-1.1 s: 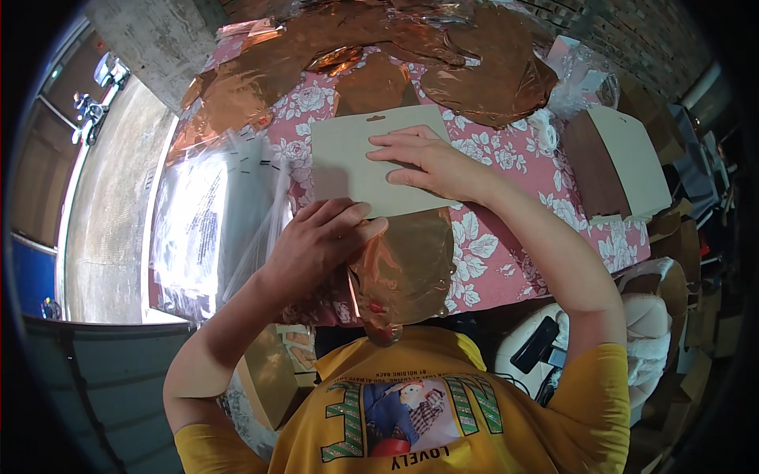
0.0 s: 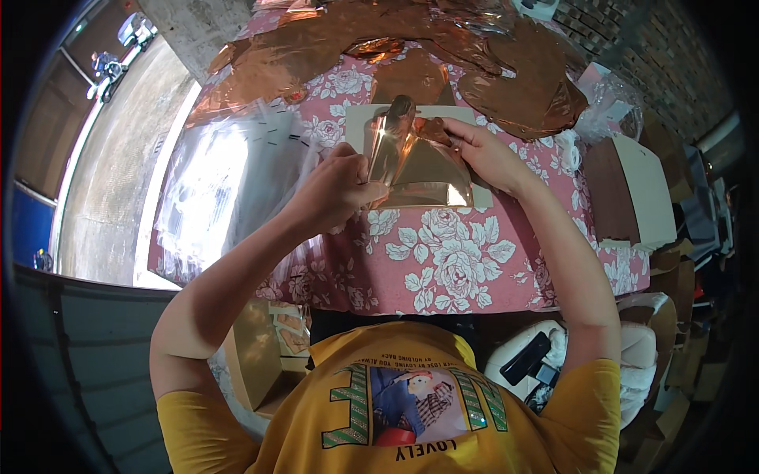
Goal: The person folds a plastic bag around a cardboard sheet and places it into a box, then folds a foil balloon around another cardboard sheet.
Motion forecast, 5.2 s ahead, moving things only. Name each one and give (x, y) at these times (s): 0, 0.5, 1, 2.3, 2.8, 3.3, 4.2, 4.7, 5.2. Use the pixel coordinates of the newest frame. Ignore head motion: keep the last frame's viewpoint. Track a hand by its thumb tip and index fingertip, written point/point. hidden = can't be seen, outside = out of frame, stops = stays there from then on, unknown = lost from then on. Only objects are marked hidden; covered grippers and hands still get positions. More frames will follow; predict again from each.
beige cardboard sheet with hang hole: (417, 156) (417, 156) (417, 156) (417, 156) (417, 156) (417, 156) (417, 156) (421, 143) (535, 102)
copper foil balloon: (417, 168) (426, 250) hidden (417, 157) (406, 151) (414, 143) (420, 144) (419, 139) (418, 135)
left hand: (381, 192)/(354, 187) (372, 237)/(385, 216) unknown
right hand: (450, 139)/(422, 124) (433, 165)/(416, 140) (426, 175)/(414, 140) (453, 126)/(435, 103) (429, 213)/(416, 151) (424, 254)/(414, 183) (489, 171)/(497, 139) (479, 147)/(478, 148) (582, 129)/(575, 134)

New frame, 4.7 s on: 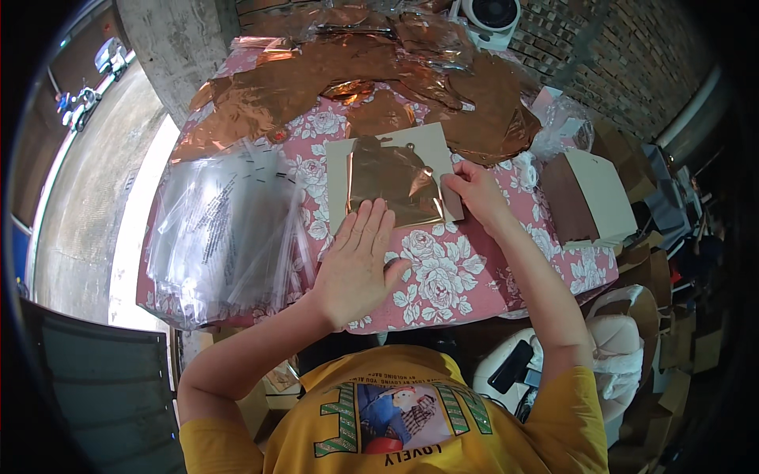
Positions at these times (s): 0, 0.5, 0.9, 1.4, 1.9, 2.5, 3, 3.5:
beige cardboard sheet with hang hole: (393, 177) (491, 131) (397, 211) (396, 201) stops
copper foil balloon: (391, 173) (390, 169) (381, 129) stops
right hand: (443, 176)/(443, 177) (534, 149)/(529, 154) (461, 209)/(469, 199) (378, 213)/(371, 183) (376, 205)/(370, 179) (374, 214)/(366, 182) stops

